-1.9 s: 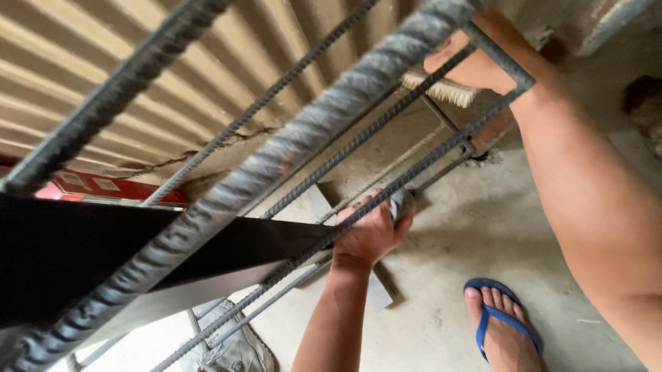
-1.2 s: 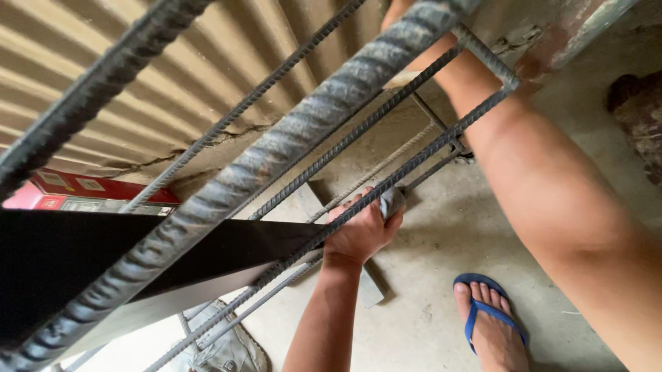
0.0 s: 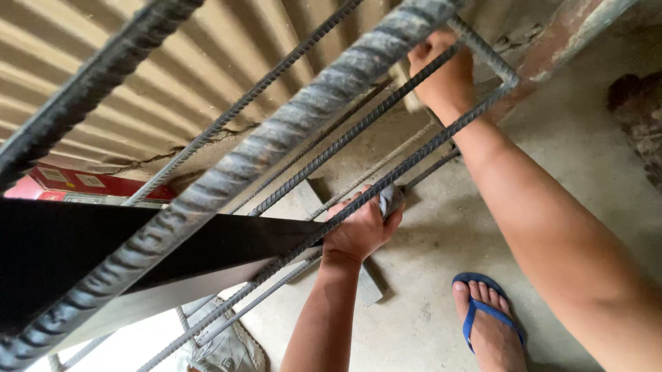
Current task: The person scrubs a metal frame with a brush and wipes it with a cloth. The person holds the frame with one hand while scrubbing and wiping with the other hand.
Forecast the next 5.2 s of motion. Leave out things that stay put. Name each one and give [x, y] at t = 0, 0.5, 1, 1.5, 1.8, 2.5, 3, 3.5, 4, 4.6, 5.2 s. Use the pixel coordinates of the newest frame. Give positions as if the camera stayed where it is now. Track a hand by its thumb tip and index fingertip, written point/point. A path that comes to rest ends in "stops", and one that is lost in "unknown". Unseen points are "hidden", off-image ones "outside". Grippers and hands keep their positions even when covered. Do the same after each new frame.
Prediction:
white scrub brush with tan bristles: [412, 88] [411, 97] [411, 105] [452, 121] [497, 197] [395, 72] [403, 81] [400, 122] [413, 111] [416, 68] [433, 88]
right hand: [415, 44]/[423, 55] [381, 126]/[382, 126] [373, 131]/[373, 126] [421, 151]/[425, 150] [510, 179]/[496, 167] [399, 88]/[390, 80] [412, 101]/[402, 92] [413, 110]/[405, 99] [420, 101]/[415, 96] [426, 88]/[417, 90] [442, 93]/[431, 92]

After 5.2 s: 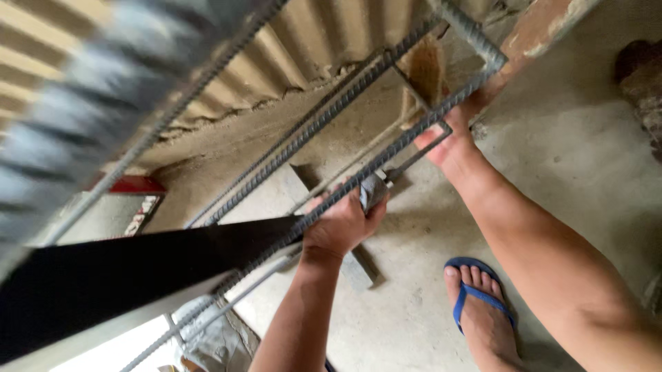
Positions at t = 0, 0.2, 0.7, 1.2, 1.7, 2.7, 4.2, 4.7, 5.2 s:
white scrub brush with tan bristles: [424, 77] [434, 150] [432, 122] [440, 103] [480, 162] [488, 180] [425, 124] [417, 153] [330, 187]
gray cloth: [372, 191] [366, 193] [367, 195] [368, 189] [374, 192] [368, 186] [383, 230] [233, 247] [252, 286]
left hand: [382, 192]/[352, 190] [380, 197]/[349, 201] [377, 197]/[345, 184] [381, 195]/[352, 185] [381, 199]/[352, 184] [380, 197]/[345, 174] [393, 234]/[356, 216] [257, 241]/[232, 243] [269, 226]/[249, 223]
right hand: [433, 83]/[422, 82] [439, 132]/[425, 126] [445, 116]/[429, 108] [450, 112]/[436, 109] [491, 218]/[488, 196] [473, 213]/[458, 204] [421, 136]/[416, 116] [415, 140]/[416, 131] [312, 172]/[321, 170]

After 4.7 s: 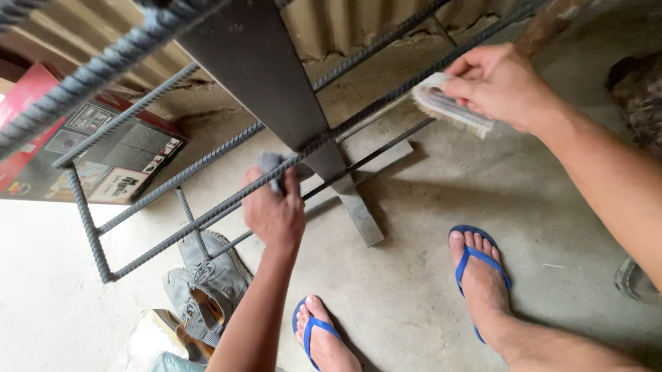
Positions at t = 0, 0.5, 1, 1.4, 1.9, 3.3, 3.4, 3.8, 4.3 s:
white scrub brush with tan bristles: [452, 106] [369, 128] [345, 128] [341, 125] [336, 121] [417, 102] [385, 101] [454, 99] [446, 120]
gray cloth: [273, 170] [280, 219] [275, 218] [279, 219] [277, 222] [271, 219] [275, 222] [275, 221] [294, 201]
left hand: [295, 168]/[271, 168] [303, 165]/[285, 158] [299, 170]/[284, 159] [299, 172]/[283, 161] [298, 173]/[283, 158] [297, 167]/[283, 160] [297, 166]/[283, 159] [300, 176]/[287, 163] [315, 202]/[289, 198]
right hand: [452, 92]/[453, 85] [355, 110]/[363, 111] [328, 114]/[333, 113] [314, 111]/[322, 114] [331, 108]/[338, 109] [402, 91]/[411, 91] [376, 76]/[383, 78] [431, 83]/[441, 81] [430, 89]/[438, 89]

